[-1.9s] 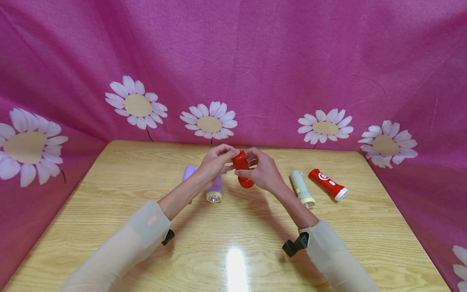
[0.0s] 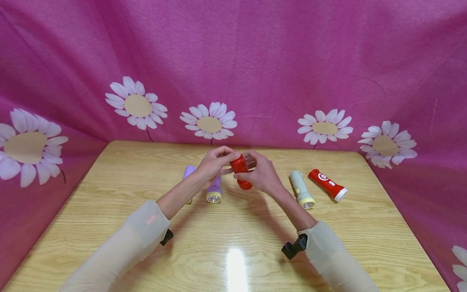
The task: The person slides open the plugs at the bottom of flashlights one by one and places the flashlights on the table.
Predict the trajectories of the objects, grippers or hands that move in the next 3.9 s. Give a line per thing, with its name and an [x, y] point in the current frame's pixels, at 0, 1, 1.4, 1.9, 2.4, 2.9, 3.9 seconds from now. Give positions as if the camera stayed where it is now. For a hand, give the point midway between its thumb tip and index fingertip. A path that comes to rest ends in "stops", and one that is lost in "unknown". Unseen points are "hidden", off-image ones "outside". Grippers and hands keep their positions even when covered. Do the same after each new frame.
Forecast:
left hand: [240, 154] [243, 157] [244, 161] [245, 160] [246, 161] [246, 161] [247, 166]

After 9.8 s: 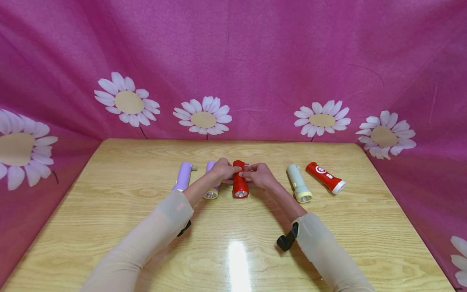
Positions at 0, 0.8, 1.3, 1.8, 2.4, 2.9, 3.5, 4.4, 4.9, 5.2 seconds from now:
right hand: [244, 171] [244, 172] [244, 172] [244, 171] [253, 164] [264, 161] [275, 160] [294, 160] [297, 164] [297, 169]

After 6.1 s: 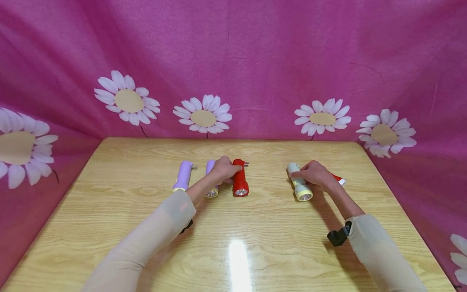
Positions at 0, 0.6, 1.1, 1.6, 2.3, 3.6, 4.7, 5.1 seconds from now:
pale green flashlight with yellow rim: [299, 181] [299, 181] [298, 181] [295, 177] [289, 173] [280, 169] [275, 169] [273, 167]
left hand: [240, 168] [240, 168] [241, 168] [241, 168] [241, 168] [240, 166] [248, 154] [254, 152]
right hand: [296, 177] [296, 177] [294, 175] [291, 170] [285, 166] [277, 162] [273, 161] [272, 159]

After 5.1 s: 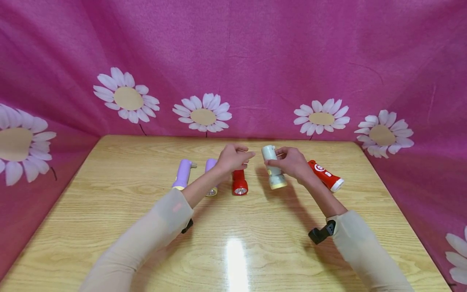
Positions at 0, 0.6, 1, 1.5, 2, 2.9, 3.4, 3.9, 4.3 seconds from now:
pale green flashlight with yellow rim: [273, 166] [272, 166] [269, 166] [268, 166] [266, 167] [266, 166] stops
left hand: [254, 151] [262, 152] stops

